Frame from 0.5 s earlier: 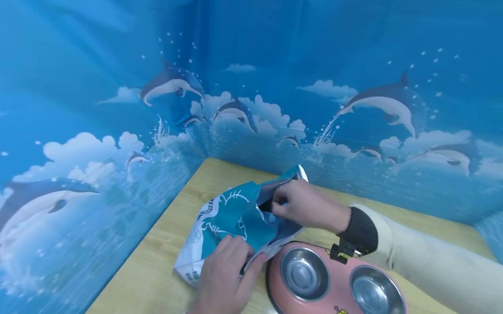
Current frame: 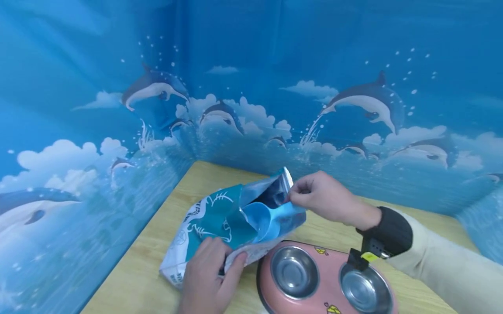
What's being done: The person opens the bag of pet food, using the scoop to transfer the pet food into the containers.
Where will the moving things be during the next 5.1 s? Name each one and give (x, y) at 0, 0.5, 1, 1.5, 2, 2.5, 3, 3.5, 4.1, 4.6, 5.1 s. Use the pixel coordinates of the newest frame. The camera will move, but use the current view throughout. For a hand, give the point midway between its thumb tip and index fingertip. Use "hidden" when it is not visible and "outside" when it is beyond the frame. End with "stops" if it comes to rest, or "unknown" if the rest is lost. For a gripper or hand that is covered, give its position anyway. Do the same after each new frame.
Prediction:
blue plastic scoop: (270, 218) (287, 195) (354, 222) (331, 258) (345, 224) (348, 180) (344, 180) (338, 181) (280, 222) (257, 225) (262, 224)
teal and white pet food bag: (228, 229) (225, 225) (221, 217) (217, 218) (221, 211) (221, 211) (221, 211) (224, 214) (248, 232) stops
left hand: (239, 257) (230, 248) (193, 226) (180, 225) (271, 250) (303, 200) (293, 208) (194, 216) (235, 245) (239, 240) (223, 233)
right hand: (293, 202) (326, 180) (394, 204) (350, 253) (373, 219) (383, 195) (376, 197) (395, 188) (288, 224) (258, 224) (283, 199)

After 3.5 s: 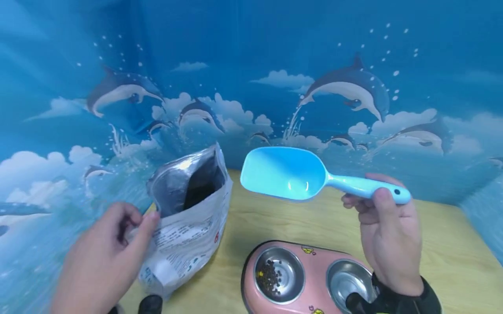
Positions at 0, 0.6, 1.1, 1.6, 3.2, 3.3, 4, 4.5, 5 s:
blue plastic scoop: (310, 178) (239, 227) (225, 230) (233, 228) (409, 257) (402, 220) (302, 191) (298, 193) (279, 235)
teal and white pet food bag: (187, 220) (208, 240) (207, 234) (205, 238) (189, 218) (189, 218) (189, 218) (206, 230) (224, 237)
left hand: (155, 224) (196, 254) (202, 248) (185, 241) (235, 251) (236, 243) unknown
right hand: (370, 183) (250, 229) (227, 228) (255, 199) (436, 246) (461, 215) (349, 197) (354, 208) (297, 242)

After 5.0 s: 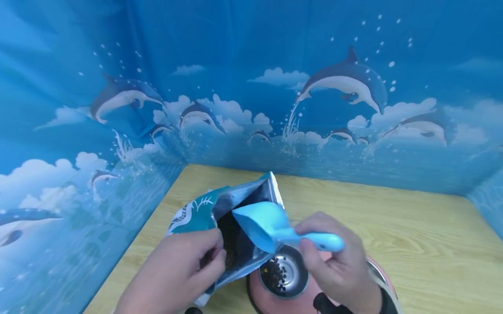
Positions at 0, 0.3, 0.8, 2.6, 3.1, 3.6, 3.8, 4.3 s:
blue plastic scoop: (275, 230) (245, 242) (242, 236) (328, 256) (334, 192) (320, 194) (298, 183) (228, 225)
teal and white pet food bag: (222, 234) (222, 237) (220, 236) (185, 223) (185, 223) (185, 223) (184, 227) (197, 230)
left hand: (219, 257) (227, 258) (226, 247) unknown
right hand: (293, 236) (248, 246) (258, 225) (355, 254) (390, 185) (382, 193) (366, 188) (238, 220)

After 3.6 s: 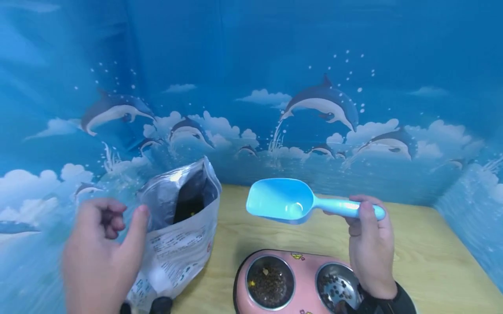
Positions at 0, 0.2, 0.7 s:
blue plastic scoop: (303, 201) (282, 191) (217, 231)
teal and white pet food bag: (174, 234) (174, 234) (187, 236)
left hand: (140, 210) (155, 226) (195, 255)
right hand: (355, 199) (341, 193) (227, 226)

